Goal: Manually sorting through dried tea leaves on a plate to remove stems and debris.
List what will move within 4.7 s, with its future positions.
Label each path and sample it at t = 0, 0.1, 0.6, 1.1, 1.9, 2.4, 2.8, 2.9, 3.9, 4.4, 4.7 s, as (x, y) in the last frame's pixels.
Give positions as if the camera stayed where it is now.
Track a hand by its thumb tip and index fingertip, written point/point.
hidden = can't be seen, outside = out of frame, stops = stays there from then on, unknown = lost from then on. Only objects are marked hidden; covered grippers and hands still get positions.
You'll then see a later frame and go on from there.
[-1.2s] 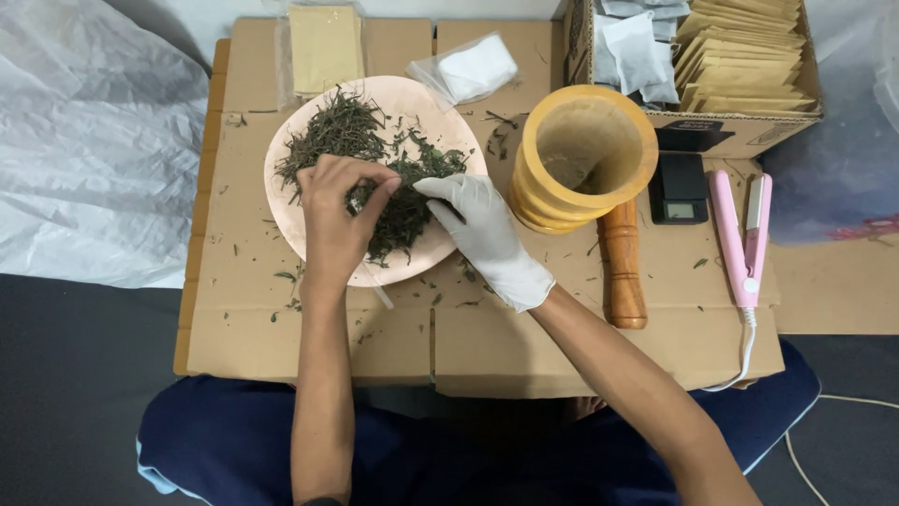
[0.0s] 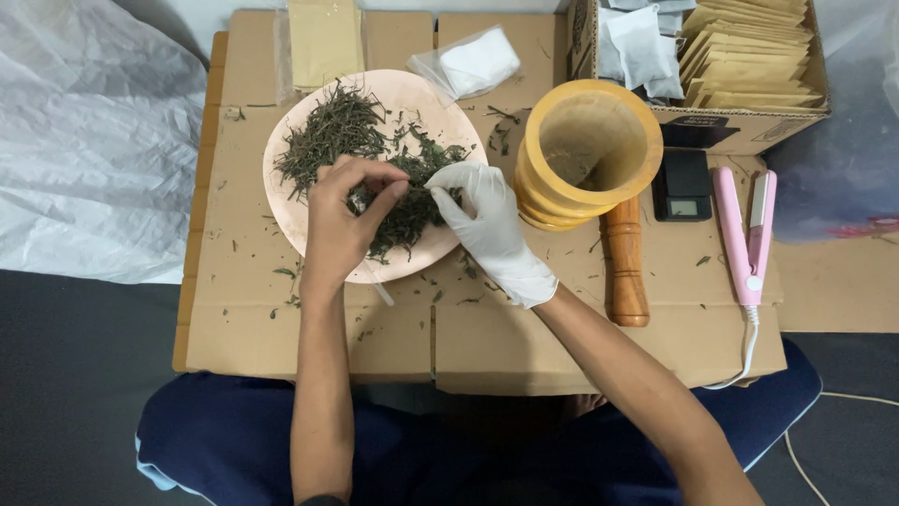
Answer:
dried tea stem: (417, 186) (417, 184) (420, 185) (421, 190) (419, 196) (296, 151) hidden hidden hidden hidden hidden
left hand: (408, 183)/(407, 180) (403, 178)/(404, 174) (410, 182)/(407, 174) (409, 210)/(402, 193) (420, 204)/(416, 201) (292, 151)/(287, 153) (275, 148)/(268, 141) (280, 150)/(277, 138) (400, 182)/(398, 182) (405, 183)/(405, 187) (410, 185)/(409, 188)
right hand: (427, 186)/(428, 178) (430, 186)/(429, 177) (427, 188)/(429, 179) (432, 185)/(429, 180) (421, 210)/(419, 198) (424, 205)/(418, 180) (431, 201)/(420, 169) (435, 197)/(422, 160) (430, 203)/(423, 185) (443, 186)/(428, 174) (426, 192)/(423, 186)

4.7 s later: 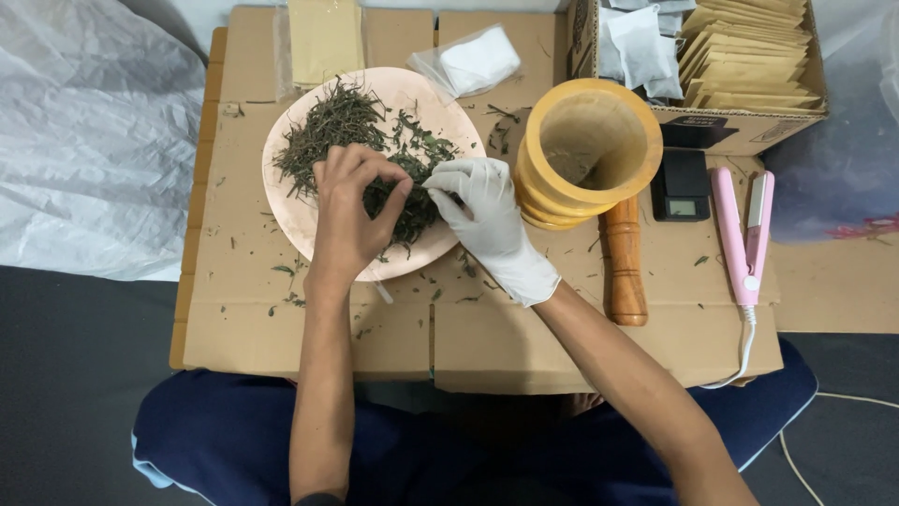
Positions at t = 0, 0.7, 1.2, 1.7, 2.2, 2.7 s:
dried tea stem: (419, 183) (424, 176) (323, 143) hidden hidden hidden
left hand: (409, 182)/(408, 185) (421, 188)/(419, 173) (316, 142)/(318, 141) (290, 147)/(282, 142) (406, 173)/(404, 170) (402, 181)/(394, 168)
right hand: (425, 190)/(422, 183) (426, 179)/(425, 174) (435, 190)/(433, 161) (430, 197)/(431, 185) (427, 187)/(425, 180) (436, 188)/(435, 179)

